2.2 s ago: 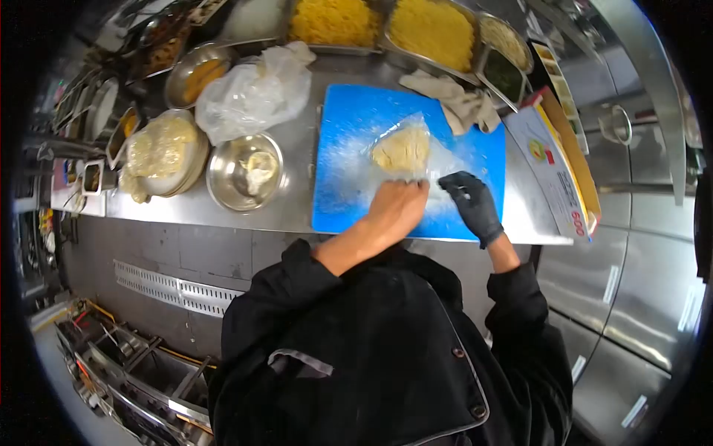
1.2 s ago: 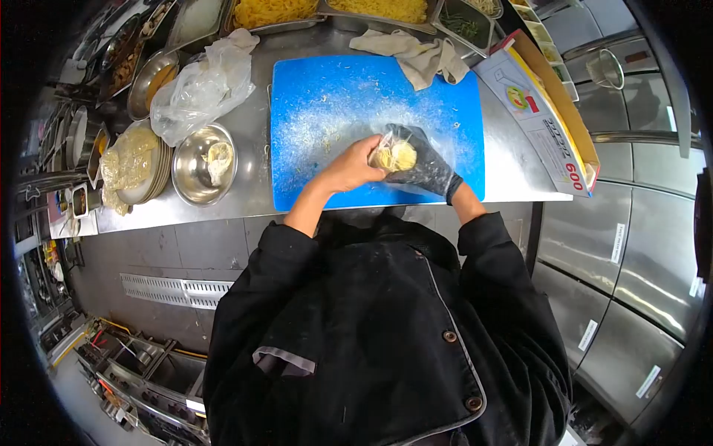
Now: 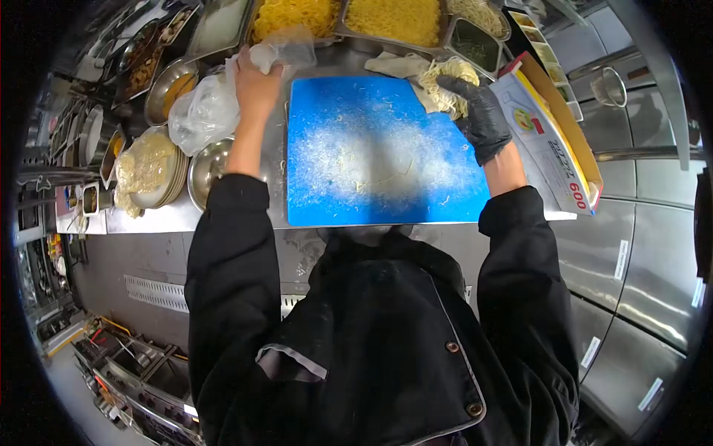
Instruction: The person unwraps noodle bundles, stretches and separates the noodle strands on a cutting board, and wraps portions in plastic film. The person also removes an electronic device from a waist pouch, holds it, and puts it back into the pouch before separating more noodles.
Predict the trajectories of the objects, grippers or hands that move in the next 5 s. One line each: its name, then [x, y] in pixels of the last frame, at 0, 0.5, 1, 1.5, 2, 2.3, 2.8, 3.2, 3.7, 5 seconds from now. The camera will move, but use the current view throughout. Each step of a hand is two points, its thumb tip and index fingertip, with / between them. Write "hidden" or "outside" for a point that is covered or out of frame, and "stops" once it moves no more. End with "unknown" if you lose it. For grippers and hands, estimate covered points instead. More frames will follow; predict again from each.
small clear plastic noodle bag: [285, 50] [282, 64] stops
large pale yellow noodle bundle: [448, 85] [381, 140] [374, 140] [375, 150] [374, 159] [390, 151] [404, 147] [431, 137] [449, 109] [459, 93]
left hand: [289, 67]/[272, 58] [346, 150]/[343, 144] [379, 156]/[362, 136] [362, 158]/[353, 143] [348, 167]/[355, 151] [375, 160]/[374, 141] [372, 168]/[374, 143] [377, 150]/[383, 131] [455, 120]/[455, 106] [460, 101]/[439, 96]
right hand: [442, 82]/[439, 65] [393, 143]/[393, 117] [378, 135]/[379, 116] [415, 130]/[419, 116] [396, 157]/[392, 140] [401, 157]/[398, 140] [413, 145]/[407, 132] [457, 125]/[453, 104] [477, 93]/[474, 64] [444, 118]/[430, 76]

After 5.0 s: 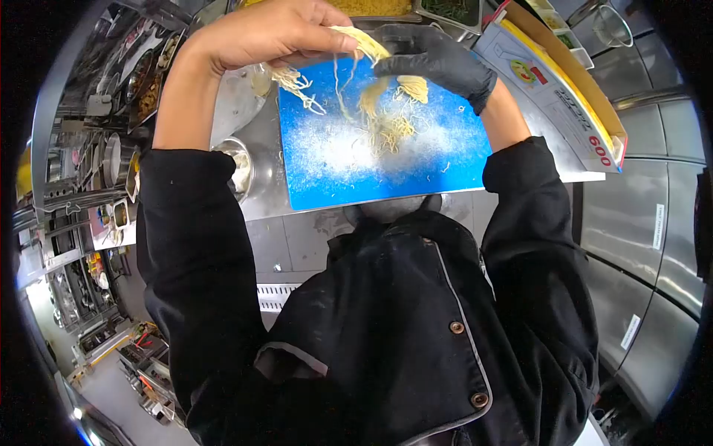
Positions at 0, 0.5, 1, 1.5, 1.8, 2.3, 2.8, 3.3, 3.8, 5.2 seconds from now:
large pale yellow noodle bundle: [362, 42] [338, 42] [353, 83] [338, 96] [382, 122] [404, 160] stops
small pale yellow noodle bundle: [412, 88] [412, 88] [412, 88] [412, 88] [412, 88] [412, 88] [412, 88] [412, 88] [412, 88] [426, 37]
thin bunch of loose noodle strands: [392, 132] [392, 132] [392, 132] [392, 132] [392, 132] [392, 132] [416, 118] [418, 122] [396, 146] hidden
left hand: [365, 50]/[359, 54] [327, 48]/[325, 46] [339, 84]/[332, 90] [313, 104]/[302, 105] [333, 136]/[321, 138] [352, 162]/[343, 155] [399, 112]/[396, 108] [374, 120]/[373, 121] [314, 153]/[313, 149] [466, 80]/[465, 54]
right hand: [378, 74]/[364, 39] [369, 67]/[353, 53] [416, 110]/[406, 79] [375, 105]/[365, 89] [437, 128]/[435, 126] [457, 152]/[455, 143] [439, 131]/[442, 123] [464, 126]/[470, 126] [470, 141]/[476, 137] outside

